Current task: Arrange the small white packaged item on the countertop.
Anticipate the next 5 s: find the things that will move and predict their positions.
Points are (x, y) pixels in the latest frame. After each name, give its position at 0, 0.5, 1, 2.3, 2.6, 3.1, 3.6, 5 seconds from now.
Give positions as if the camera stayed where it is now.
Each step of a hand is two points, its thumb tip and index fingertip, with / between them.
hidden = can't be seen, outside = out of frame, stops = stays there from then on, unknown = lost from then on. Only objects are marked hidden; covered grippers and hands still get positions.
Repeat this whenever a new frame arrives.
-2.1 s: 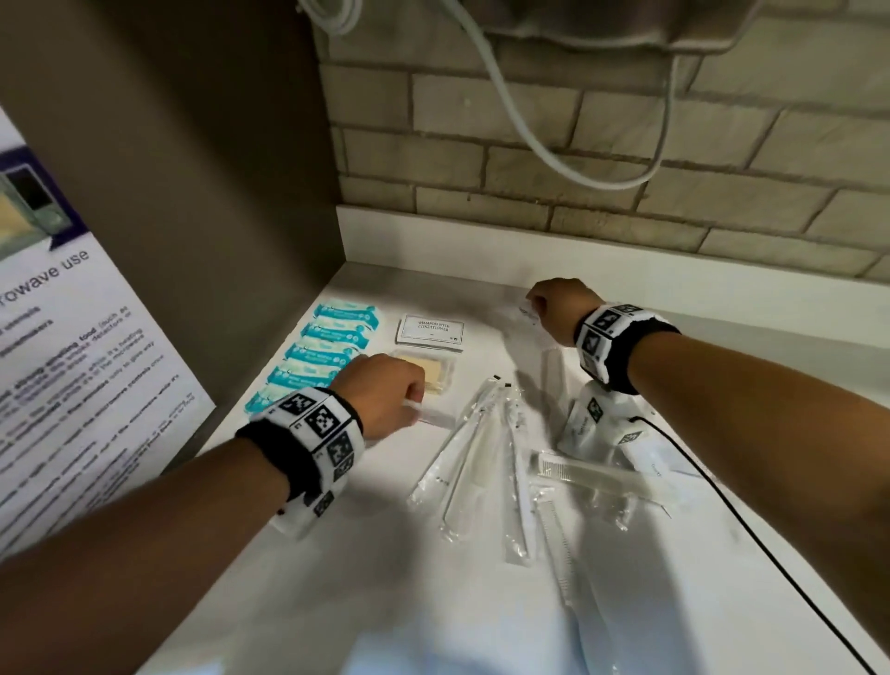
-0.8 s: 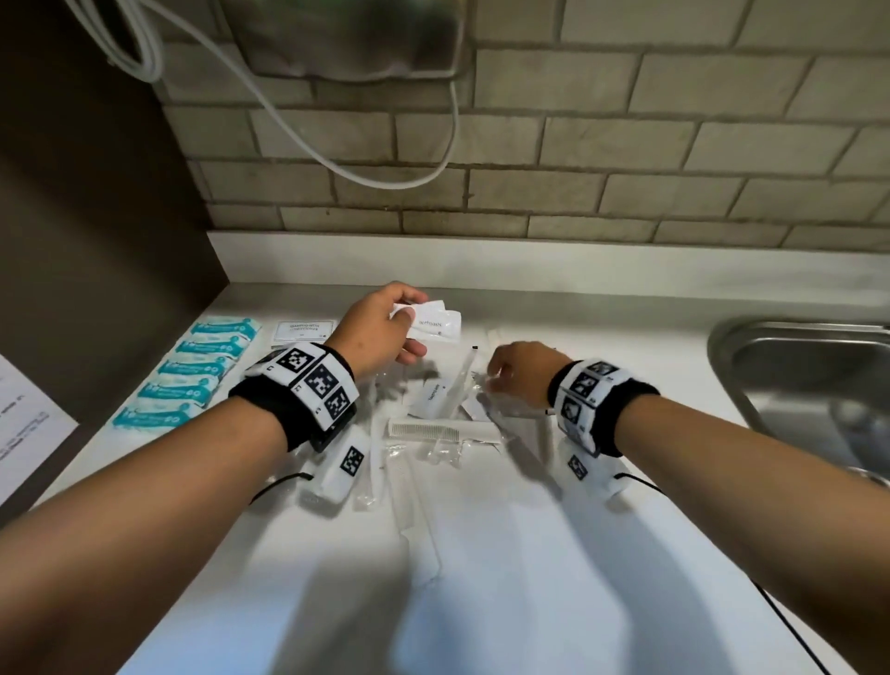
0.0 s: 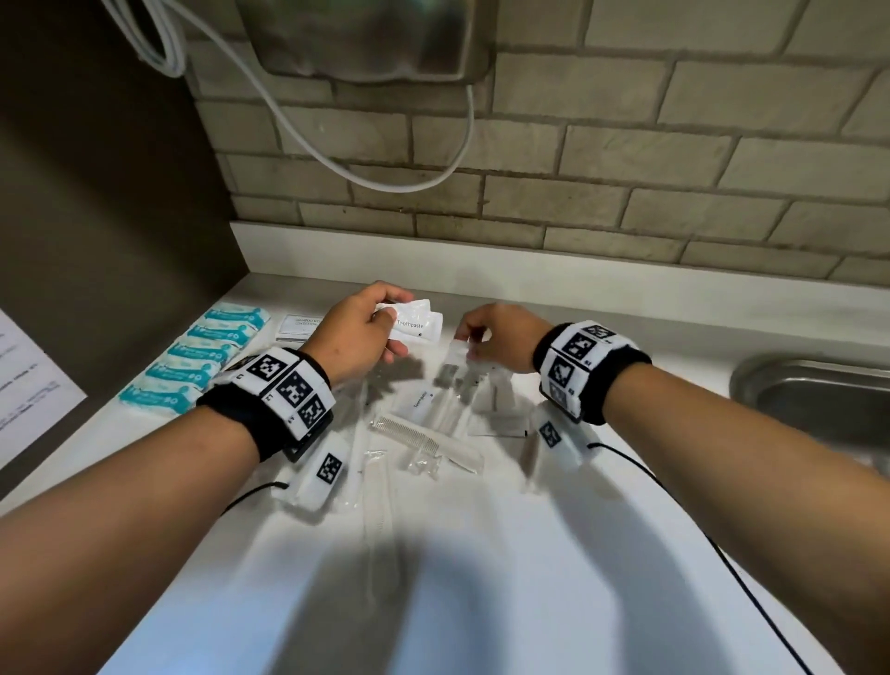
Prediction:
small white sachets: (413, 323) (363, 316) (366, 324) (446, 403) (460, 536) (476, 539) (469, 483) (422, 388)
wrapped toothbrush: (452, 390) hidden hidden hidden (485, 391) stops
left hand: (390, 306)/(414, 301) (336, 303)/(360, 293) (337, 311)/(363, 302) (439, 407)/(451, 380) (440, 539)/(447, 527) (448, 553)/(459, 528) (449, 471)/(459, 472) (388, 394)/(403, 385)
right hand: (474, 353)/(459, 343) (425, 403)/(402, 379) (447, 402)/(452, 386) (448, 428)/(459, 402) (476, 543)/(477, 521) (481, 566)/(487, 540) (487, 507)/(482, 482) (451, 373)/(442, 371)

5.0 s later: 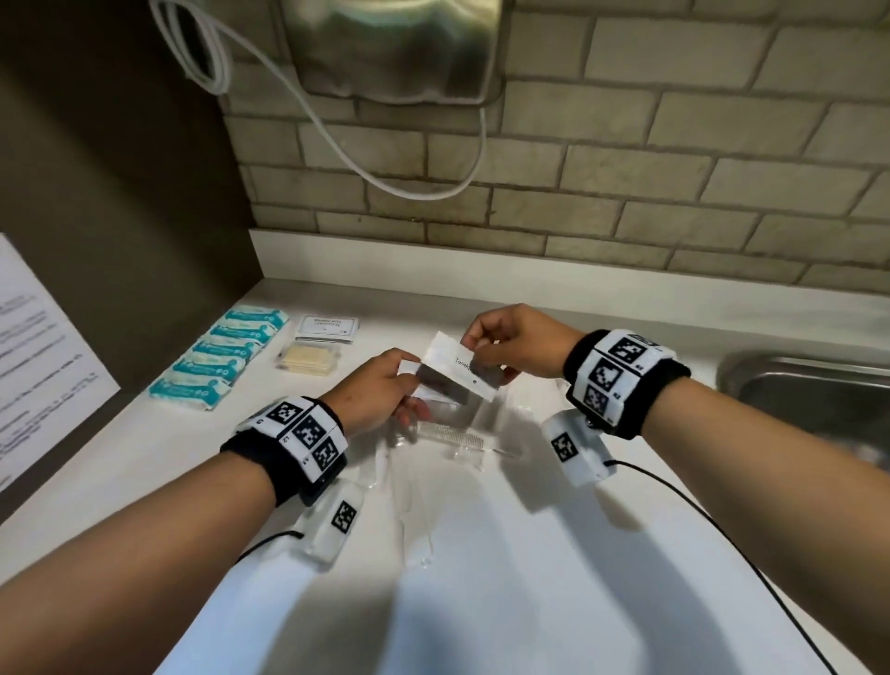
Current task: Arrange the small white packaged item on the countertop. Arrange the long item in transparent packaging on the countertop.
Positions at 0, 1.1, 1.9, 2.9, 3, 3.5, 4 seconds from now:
small white sachets: (448, 373) (265, 378) (258, 386) (279, 395) (279, 396) (272, 392) hidden
left hand: (416, 380)/(428, 373) (254, 359)/(273, 351) (254, 408)/(271, 367) (255, 409)/(284, 378) (255, 410)/(286, 379) (257, 410)/(282, 370) (342, 391)/(314, 387)
right hand: (476, 359)/(468, 356) (279, 362)/(281, 374) (272, 403)/(286, 377) (278, 410)/(296, 396) (279, 409)/(298, 397) (281, 400)/(303, 360) (330, 423)/(365, 421)

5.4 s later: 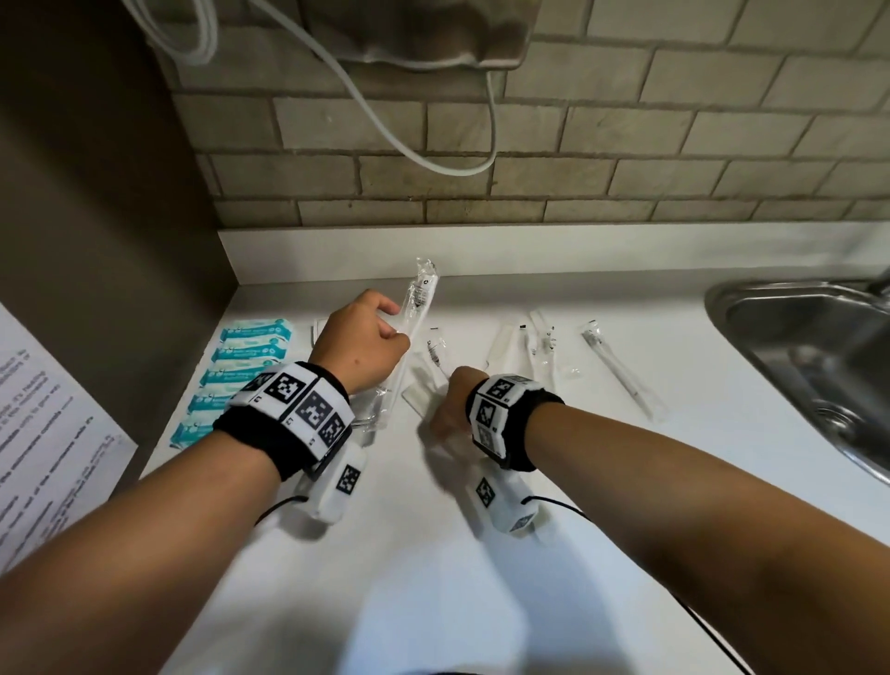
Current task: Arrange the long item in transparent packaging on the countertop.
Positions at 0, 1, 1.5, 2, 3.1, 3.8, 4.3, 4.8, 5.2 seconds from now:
bunch of wrapped toothbrushes: (405, 338) (460, 354) (464, 354) (478, 339) (416, 377) (411, 347) (408, 341) (401, 351) (401, 351)
wrapped toothbrush: (622, 369) (568, 298) (514, 322) (593, 265) (470, 328) (457, 366) (456, 361) (446, 341) (446, 341)
wrapped toothbrush: (535, 351) (535, 351) (560, 306) (584, 264) (458, 329) (440, 349) (435, 331) (426, 345) (426, 345)
wrapped white comb: (527, 494) (527, 494) (527, 494) (527, 494) (527, 494) (527, 494) (527, 494) (527, 494) (530, 444)
wrapped white comb: (421, 404) (421, 404) (421, 404) (421, 404) hidden hidden hidden (594, 397) (628, 345)
wrapped white comb: (498, 347) (498, 347) (498, 347) (498, 347) hidden (486, 368) (527, 358) (531, 349) (531, 349)
left hand: (399, 332)/(397, 310) (475, 337)/(463, 312) (482, 332)/(473, 306) (498, 319)/(487, 291) (432, 357)/(426, 334) (490, 382)/(475, 350) (474, 383)/(472, 342) (563, 466)/(540, 416) (549, 417)/(537, 386)
right hand: (437, 426)/(450, 401) (558, 333)/(583, 325) (529, 368)/(518, 330) (581, 285)/(613, 262) (467, 344)/(494, 317) (497, 350)/(481, 349) (544, 377)/(530, 367) (591, 416)/(625, 412) (609, 355)/(624, 352)

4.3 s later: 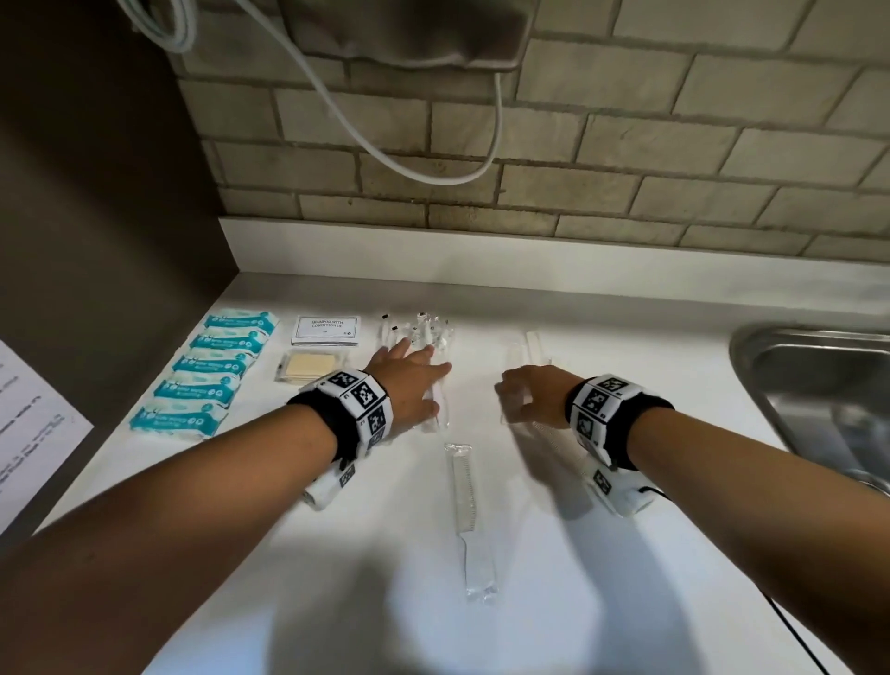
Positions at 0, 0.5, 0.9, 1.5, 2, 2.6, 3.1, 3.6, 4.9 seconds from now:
bunch of wrapped toothbrushes: (392, 348) (384, 358) (384, 358) (384, 358) (395, 393) (390, 345) (389, 346) (385, 352) (383, 374)
wrapped toothbrush: (438, 376) (432, 353) (432, 353) (432, 353) (429, 378) (442, 365) (449, 352) (473, 379) (485, 352)
wrapped toothbrush: (421, 341) (412, 355) (412, 355) (412, 355) (417, 353) (424, 352) (437, 352) (452, 351) (452, 351)
wrapped white comb: (470, 520) (470, 520) (485, 480) (553, 406) (547, 387) (541, 363) stops
wrapped white comb: hidden (572, 449) (629, 398) (620, 376) (609, 379) (596, 383) stops
left hand: (442, 405)/(450, 360) (514, 513)/(504, 452) (512, 455)/(507, 418) (566, 363)/(553, 342) (443, 351)/(444, 337) (433, 406)/(436, 381) (446, 423)/(439, 403) (446, 419)/(443, 401) (395, 429)/(398, 400)
right hand: (517, 410)/(508, 395) (561, 460)/(601, 462) (591, 396)/(609, 395) (587, 393)/(614, 388) (491, 373)/(482, 355) (453, 383)/(449, 356) (471, 390)/(468, 367) (489, 419)/(496, 388) (409, 394)/(418, 391)

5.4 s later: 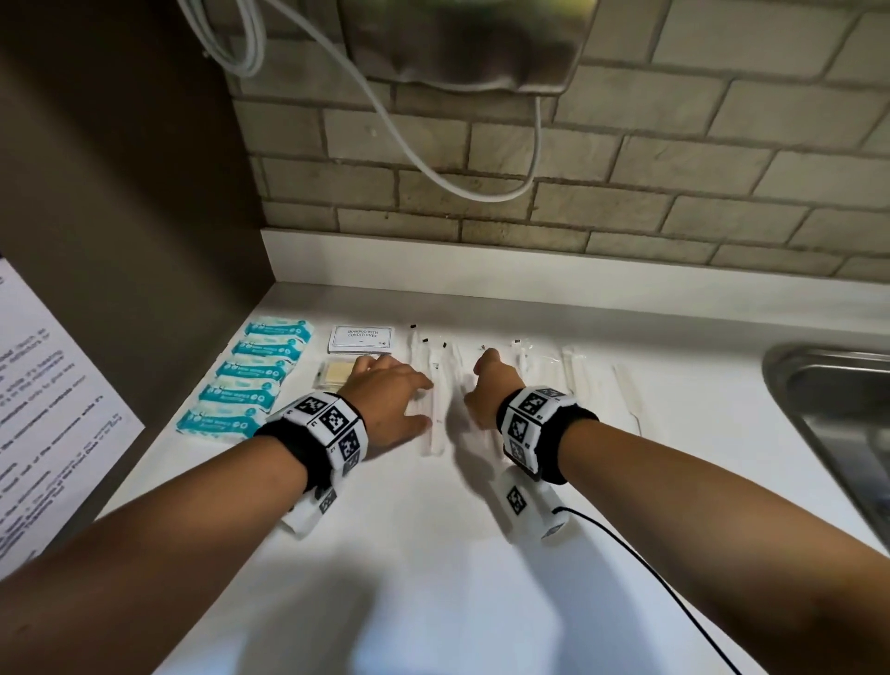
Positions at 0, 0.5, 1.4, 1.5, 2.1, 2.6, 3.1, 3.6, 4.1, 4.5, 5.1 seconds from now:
bunch of wrapped toothbrushes: (424, 379) (416, 382) (415, 392) (416, 391) (409, 386) (404, 358) (414, 377) stops
wrapped toothbrush: (520, 362) (520, 362) (520, 362) (520, 362) (520, 362) (520, 362) (520, 362) (522, 363) (524, 386) (525, 396) (541, 362)
wrapped toothbrush: (506, 366) (506, 366) (506, 366) (506, 366) (506, 366) (506, 366) (506, 366) (506, 366) (528, 393) (517, 392) (518, 367)
wrapped white comb: (630, 397) (630, 397) (630, 397) (630, 397) (630, 397) (630, 397) (630, 397) (630, 397) (630, 397) (630, 397) (658, 382)
left hand: (435, 417)/(436, 379) (425, 401)/(430, 386) (422, 438)/(407, 408) (421, 436)/(408, 405) (412, 431)/(401, 395) (451, 434)/(445, 386) (453, 433)/(445, 387) (488, 408)/(482, 370) (511, 434)/(496, 398) (514, 425)/(505, 394) (614, 429)/(608, 403)
right hand: (477, 396)/(482, 367) (457, 420)/(457, 388) (434, 436)/(435, 390) (437, 436)/(438, 390) (427, 436)/(434, 389) (465, 433)/(459, 384) (467, 432)/(460, 384) (505, 407)/(504, 371) (524, 431)/(517, 396) (532, 414)/(533, 388) (646, 413)/(655, 417)

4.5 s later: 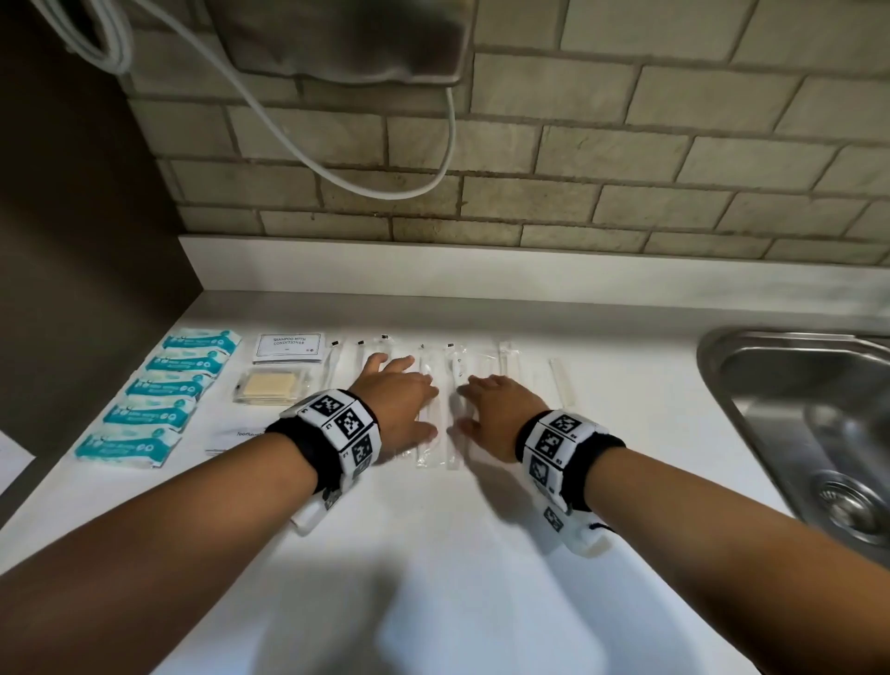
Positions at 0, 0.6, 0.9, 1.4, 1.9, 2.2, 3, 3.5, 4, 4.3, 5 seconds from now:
wrapped toothbrush: (452, 397) (470, 363) stops
wrapped toothbrush: (426, 397) (446, 369) stops
wrapped white comb: (512, 363) (512, 363) (512, 363) (573, 406) (583, 401) (591, 397) (586, 381) (586, 381) (590, 397) (613, 417) (624, 406)
wrapped white comb: (563, 384) (583, 375) (649, 383) (660, 378) (660, 378) (660, 378) (660, 378) (660, 378) (656, 380) stops
wrapped white comb: (484, 363) (484, 363) (517, 373) (510, 398) (508, 410) (522, 407) (481, 407) (473, 406) hidden hidden hidden
left hand: (439, 428)/(434, 395) (543, 425)/(540, 399) (556, 423)/(561, 406) (543, 423)/(529, 422) (555, 430)/(525, 402) (563, 428)/(534, 407) (508, 424)/(503, 400) (504, 422)/(495, 399) (536, 390)/(534, 384) (602, 423)/(600, 413) (597, 457)/(581, 440)
right hand: (457, 416)/(462, 388) (575, 407)/(584, 410) (622, 408)/(639, 409) (571, 414)/(592, 395) (590, 442)/(595, 438) (592, 442)/(600, 437) (547, 426)/(540, 415) (540, 429)/(531, 417) (586, 400)/(595, 391) (636, 440)/(639, 428) (633, 450)/(630, 420)

